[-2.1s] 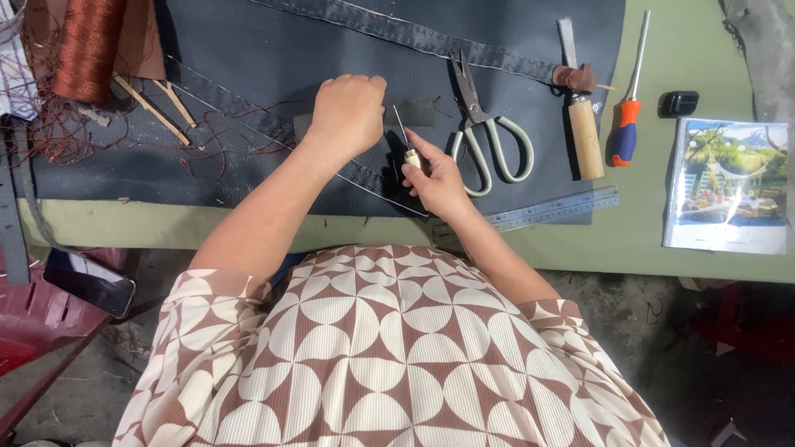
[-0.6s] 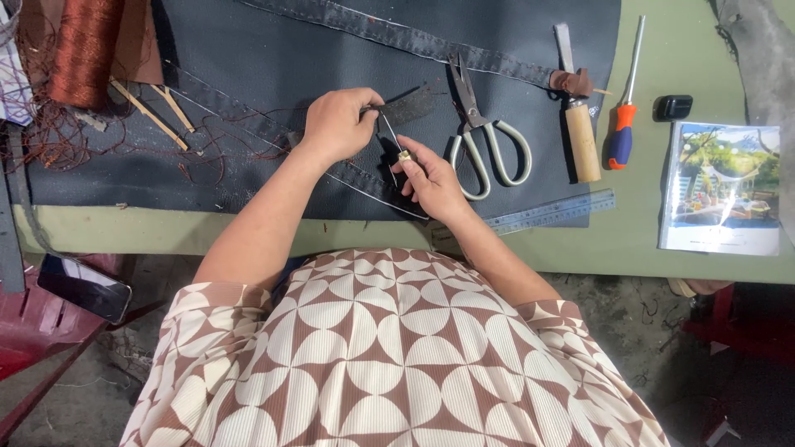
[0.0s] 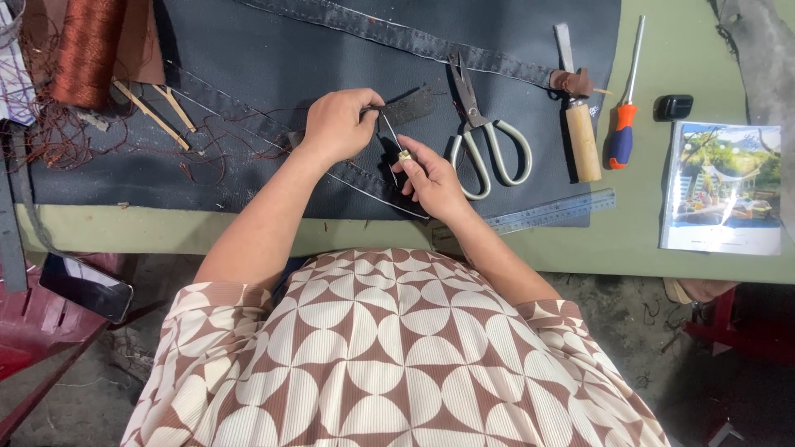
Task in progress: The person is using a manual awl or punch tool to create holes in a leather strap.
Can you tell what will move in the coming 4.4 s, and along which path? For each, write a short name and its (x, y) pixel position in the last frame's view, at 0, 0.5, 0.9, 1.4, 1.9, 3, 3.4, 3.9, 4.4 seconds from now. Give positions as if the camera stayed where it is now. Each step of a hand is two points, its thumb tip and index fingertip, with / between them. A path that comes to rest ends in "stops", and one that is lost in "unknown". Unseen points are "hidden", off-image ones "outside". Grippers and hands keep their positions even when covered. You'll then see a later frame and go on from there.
wooden-handled awl: (404, 154) (404, 154) (399, 151) (400, 146) (392, 143) (393, 148) stops
brown leather strap with dark backing: (370, 114) (370, 116) (374, 117) (386, 106) (383, 99) (359, 116) (353, 120) (356, 128) (361, 135)
left hand: (373, 112)/(382, 105) (374, 112)/(381, 104) (382, 110)/(376, 114) (378, 101)/(377, 109) (379, 102)/(373, 108) (366, 121)/(360, 114) (368, 118)/(366, 114) (370, 126)/(371, 122) (373, 131)/(374, 128)
right hand: (408, 160)/(400, 138) (407, 159)/(400, 137) (403, 156)/(394, 134) (401, 149)/(392, 129) (393, 148)/(384, 122) (396, 154)/(387, 134) stops

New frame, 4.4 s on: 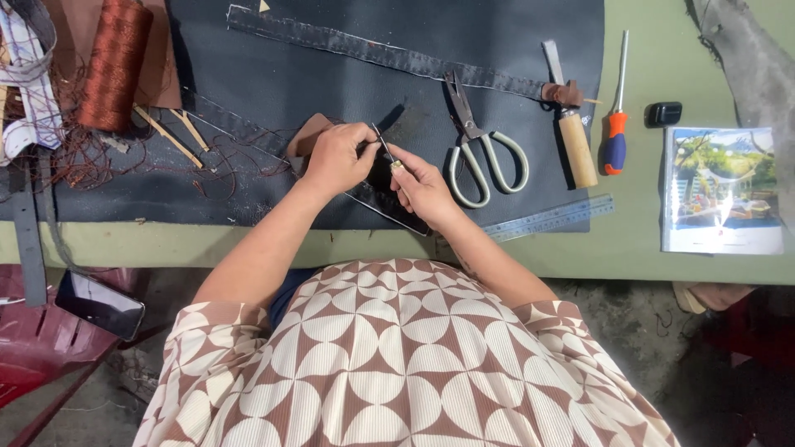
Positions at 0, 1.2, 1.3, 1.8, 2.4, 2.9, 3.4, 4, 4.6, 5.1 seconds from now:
wooden-handled awl: (396, 164) (422, 160) (421, 159) (422, 160) (418, 159) (424, 154) (420, 156) (420, 158) (422, 166) (423, 165)
brown leather strap with dark backing: (363, 144) (361, 157) (361, 157) (361, 157) (361, 157) (366, 164) (367, 144) stops
left hand: (375, 144)/(375, 140) (116, 59)/(110, 36) (202, 77)/(204, 59) (398, 120)/(405, 121) (374, 111)/(377, 113) (415, 152)/(412, 124) (407, 127)/(405, 116) (408, 130)/(404, 123) (395, 119)/(398, 128) (402, 124)/(400, 122)
right hand: (398, 169)/(389, 147) (422, 167)/(419, 142) (421, 167)/(418, 142) (421, 166)/(418, 143) (413, 168)/(413, 143) (418, 162)/(419, 139) (421, 160)/(416, 141) (420, 162)/(416, 142) (420, 171)/(416, 149) (423, 171)/(419, 149)

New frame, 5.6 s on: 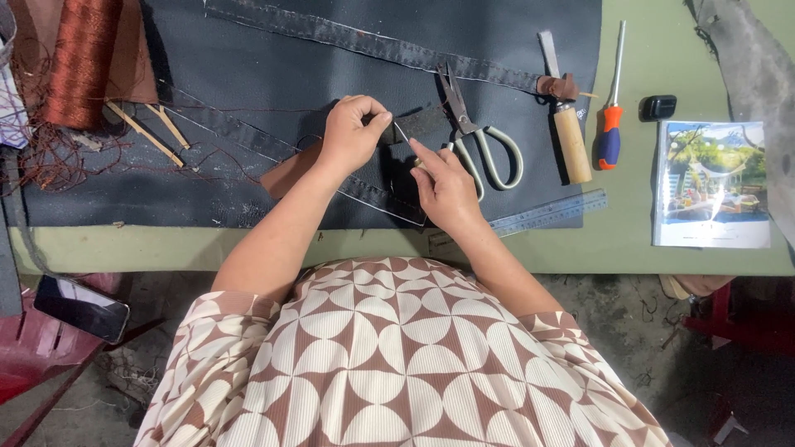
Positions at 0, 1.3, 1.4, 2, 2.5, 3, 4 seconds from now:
wooden-handled awl: (417, 159) (425, 161) (426, 161) (427, 160) (423, 162) (420, 154) (441, 161)
brown leather strap with dark backing: (354, 143) (369, 131) (368, 133) (368, 136) (367, 138) (351, 155) (411, 158)
left hand: (388, 114)/(388, 121) (380, 109)/(385, 117) (378, 109)/(383, 116) (382, 113)/(387, 120) (383, 115)/(387, 121) (397, 134)/(404, 137) (424, 132)/(429, 125)
right hand: (416, 170)/(413, 143) (425, 168)/(421, 155) (427, 168)/(421, 154) (428, 164)/(423, 151) (425, 167)/(418, 152) (423, 160)/(416, 144) (445, 172)/(435, 150)

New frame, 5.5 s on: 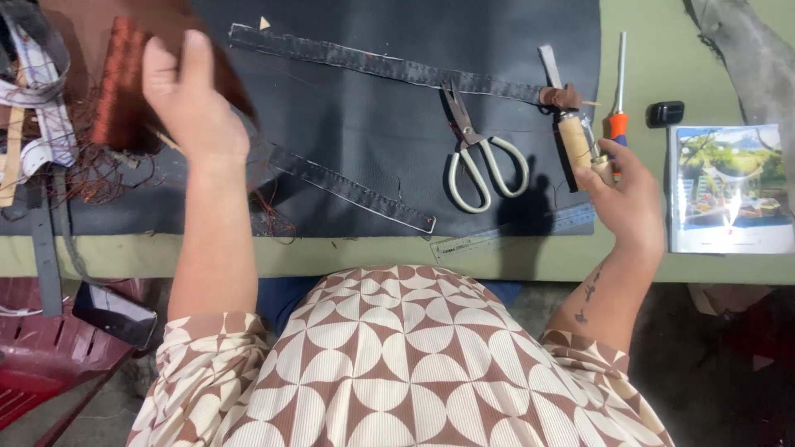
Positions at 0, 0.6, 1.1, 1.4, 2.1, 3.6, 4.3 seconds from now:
wooden-handled awl: (601, 163) (503, 173) (541, 170) (522, 177) (426, 182) (420, 170) (428, 168)
brown leather strap with dark backing: (205, 62) (291, 70) (285, 14) (361, 96) (395, 172) (409, 177) (415, 170)
left hand: (200, 32)/(199, 29) (277, 29)/(272, 34) (292, 8)/outside (370, 92)/(359, 86) (380, 158)/(382, 159) (360, 288)/(380, 287) (359, 229)/(363, 225)
right hand: (584, 167)/(600, 139) (489, 187)/(495, 154) (523, 182)/(529, 154) (502, 191)/(518, 161) (409, 192)/(417, 171) (404, 171)/(408, 160) (408, 172)/(413, 163)

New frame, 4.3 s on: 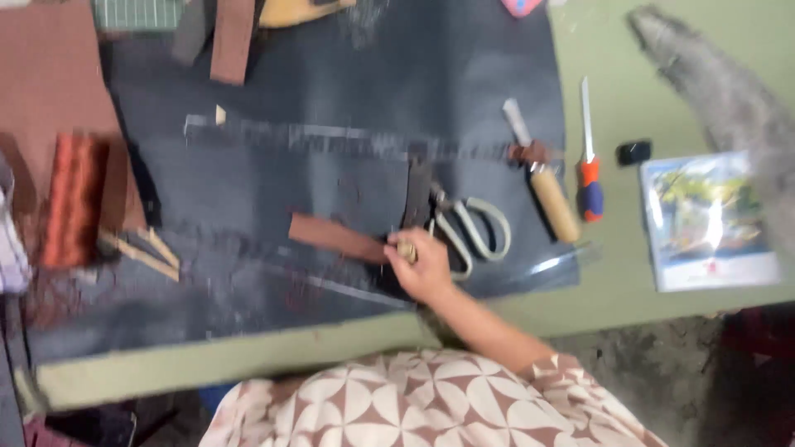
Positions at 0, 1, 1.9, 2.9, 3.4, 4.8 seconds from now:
wooden-handled awl: (406, 250) (417, 217) (406, 197) (377, 242) stops
brown leather strap with dark backing: (393, 252) (395, 237) (376, 213) (373, 209) stops
left hand: (344, 304)/(349, 297) (292, 363)/(303, 357) (344, 215)/(333, 205) (343, 212)/(338, 209) (342, 213)/(342, 203) (339, 221)/(343, 204)
right hand: (386, 254)/(390, 246) (396, 225)/(395, 216) (387, 205)/(387, 196) (380, 252)/(371, 228) stops

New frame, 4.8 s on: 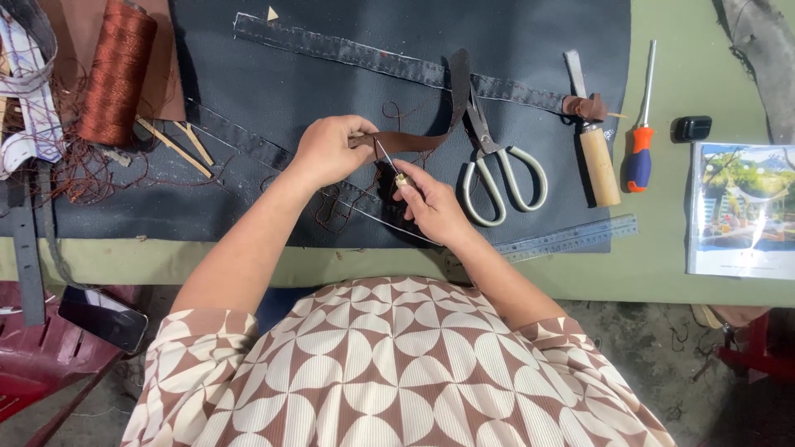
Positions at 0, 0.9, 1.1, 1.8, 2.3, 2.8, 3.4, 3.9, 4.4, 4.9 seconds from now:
brown leather strap with dark backing: (404, 142) (404, 142) (403, 142) (404, 141) (404, 142) (405, 142) (403, 136) (406, 126) (406, 112) (402, 112)
left hand: (371, 150)/(375, 132) (366, 133)/(376, 134) (361, 140)/(377, 136) (356, 141)/(374, 136) (355, 141)/(374, 137) (356, 142)/(373, 136) (370, 137)/(374, 134) (374, 126)/(369, 135) stops
right hand: (406, 186)/(396, 163) (408, 183)/(397, 160) (407, 184)/(396, 160) (407, 186)/(396, 161) (407, 186)/(395, 161) (406, 185)/(394, 160) (402, 180)/(392, 158) (395, 180)/(386, 156) (392, 162)/(382, 143) (390, 162)/(381, 142)

